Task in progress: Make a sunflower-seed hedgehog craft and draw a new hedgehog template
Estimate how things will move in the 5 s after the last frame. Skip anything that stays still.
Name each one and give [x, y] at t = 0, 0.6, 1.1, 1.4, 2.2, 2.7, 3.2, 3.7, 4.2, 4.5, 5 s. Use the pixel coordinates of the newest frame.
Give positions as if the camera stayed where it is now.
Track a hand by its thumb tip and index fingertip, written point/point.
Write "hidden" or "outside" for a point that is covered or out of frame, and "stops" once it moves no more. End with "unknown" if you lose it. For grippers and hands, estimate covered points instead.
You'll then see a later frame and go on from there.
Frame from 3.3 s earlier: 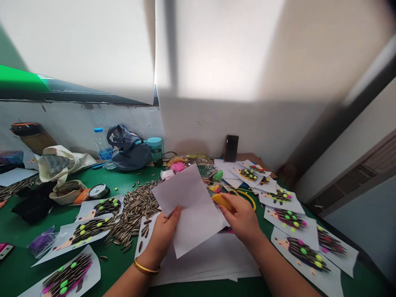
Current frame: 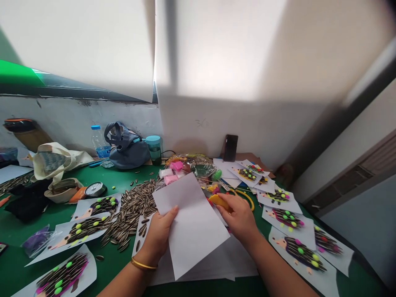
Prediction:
yellow utility knife: [217, 200] [219, 200] [218, 200] [218, 201] [220, 200] [219, 199] [219, 198] [220, 197] [226, 194] [240, 185] [238, 190]
white paper sheet, folded: [190, 224] [191, 225] [194, 227] [194, 229] [195, 229] [196, 230] [197, 231] [197, 233] [197, 232] [194, 228] [192, 226]
left hand: [182, 208]/[181, 203] [183, 209]/[182, 204] [185, 210]/[184, 207] [185, 211]/[184, 207] [185, 211]/[185, 207] [186, 213]/[186, 209] [188, 213]/[187, 209] [189, 213]/[189, 211] [189, 214]/[189, 211] [185, 211]/[184, 206] [183, 210]/[182, 204]
right hand: [220, 206]/[217, 196] [220, 205]/[219, 195] [219, 205]/[218, 195] [219, 205]/[217, 194] [220, 205]/[218, 195] [219, 204]/[218, 195] [220, 204]/[218, 194] [222, 202]/[220, 192] [227, 198]/[226, 188] [242, 190]/[241, 184] [237, 191]/[236, 194]

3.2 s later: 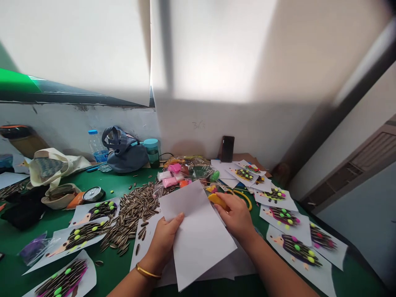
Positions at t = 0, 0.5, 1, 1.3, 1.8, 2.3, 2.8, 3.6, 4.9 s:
yellow utility knife: [217, 199] [217, 198] [223, 195] [237, 185] [235, 190] [231, 195] [236, 199] stops
white paper sheet, folded: [196, 233] [196, 235] [196, 233] [193, 230] [191, 228] [188, 224] [199, 216] [235, 183] [220, 197]
white paper half-sheet: hidden hidden hidden hidden hidden hidden [192, 231] [184, 266] [191, 252]
left hand: [187, 215]/[186, 211] [188, 215]/[188, 213] [188, 215]/[187, 213] [184, 213]/[183, 208] [182, 212]/[181, 207] [180, 210]/[178, 204] [180, 211]/[182, 206] [175, 230]/[181, 232] [210, 280]/[208, 239]
right hand: [218, 204]/[216, 195] [220, 203]/[217, 193] [225, 199]/[224, 189] [239, 190]/[238, 184] [234, 191]/[233, 194] [236, 199]/[233, 191] unknown

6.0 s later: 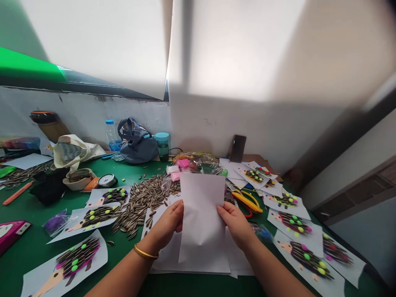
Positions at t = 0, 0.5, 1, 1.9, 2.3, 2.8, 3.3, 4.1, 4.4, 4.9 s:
white paper sheet, folded: [202, 218] [198, 208] [202, 198] [204, 216] [204, 217] [204, 217] [204, 217] [204, 217] [206, 229] [209, 215]
left hand: [183, 201]/[193, 210] [189, 211]/[191, 205] [177, 198]/[193, 195] [191, 207]/[192, 210] [191, 207]/[191, 213] [191, 207]/[190, 215] [191, 207]/[188, 217] [190, 207]/[189, 216] [195, 213]/[190, 223] [192, 211]/[195, 199]
right hand: [217, 206]/[211, 204] [219, 211]/[217, 192] [221, 205]/[223, 214] [220, 204]/[218, 205] [220, 204]/[218, 205] [220, 204]/[218, 206] [220, 204]/[218, 207] [220, 204]/[218, 208] [217, 220]/[217, 220] [217, 208]/[217, 212]

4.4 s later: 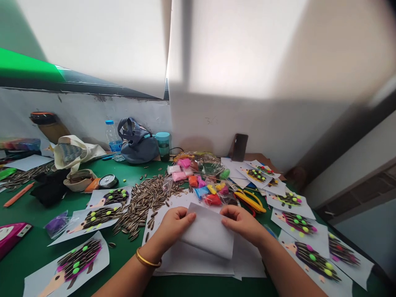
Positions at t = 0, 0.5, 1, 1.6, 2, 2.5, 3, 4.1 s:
white paper sheet, folded: [209, 230] [212, 216] [208, 214] [205, 220] [204, 222] [204, 224] [207, 216] [211, 205]
left hand: [198, 214]/[193, 224] [195, 212]/[197, 199] [200, 214]/[198, 216] [193, 208]/[191, 214] [190, 204]/[187, 212] [187, 202]/[185, 211] [201, 217]/[199, 225] [191, 205]/[193, 212]
right hand: [220, 221]/[220, 220] [220, 209]/[219, 212] [218, 209]/[215, 211] [214, 213]/[214, 216] [213, 215]/[213, 218] [212, 216]/[213, 219] [218, 210]/[216, 212] [217, 210]/[216, 208]

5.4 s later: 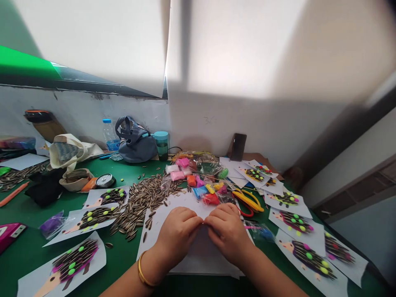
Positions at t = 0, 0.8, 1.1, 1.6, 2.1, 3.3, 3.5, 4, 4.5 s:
yellow utility knife: [244, 197] [244, 197] [244, 197] [244, 197] [240, 196] [219, 207] [219, 206] [220, 207] [216, 208]
white paper sheet, folded: [204, 235] [205, 232] [198, 218] [208, 196] [184, 196] [176, 192] stops
left hand: [200, 224]/[204, 224] [191, 210]/[193, 215] [182, 200]/[184, 198] [190, 208]/[193, 200] [185, 203]/[185, 196] [177, 200]/[176, 193] [177, 201]/[176, 194] [180, 200]/[178, 193] [182, 201]/[180, 192]
right hand: [209, 224]/[204, 227] [219, 214]/[216, 217] [226, 202]/[223, 201] [224, 200]/[218, 200] [243, 199]/[242, 190] [223, 211]/[217, 201] [223, 211]/[217, 200] [223, 211]/[217, 201] [219, 214]/[215, 202]

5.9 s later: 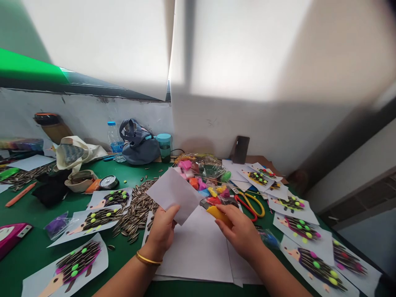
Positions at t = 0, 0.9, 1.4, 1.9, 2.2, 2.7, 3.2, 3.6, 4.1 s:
yellow utility knife: [216, 213] [216, 213] [217, 213] [228, 206] [230, 208] [228, 209] [221, 217] stops
white paper sheet, folded: [174, 195] [173, 194] [175, 194] [174, 194] [196, 208] [198, 209] [174, 194] stops
left hand: [182, 203]/[179, 192] [176, 199]/[173, 189] [177, 199]/[174, 190] [177, 198]/[174, 189] [196, 214]/[197, 208] [199, 216]/[203, 211] [177, 198]/[175, 191] stops
right hand: [219, 220]/[215, 206] [219, 219]/[215, 206] [221, 218]/[216, 206] [228, 211]/[227, 199] [218, 218]/[221, 213] [216, 217]/[221, 216] [221, 222]/[217, 210] stops

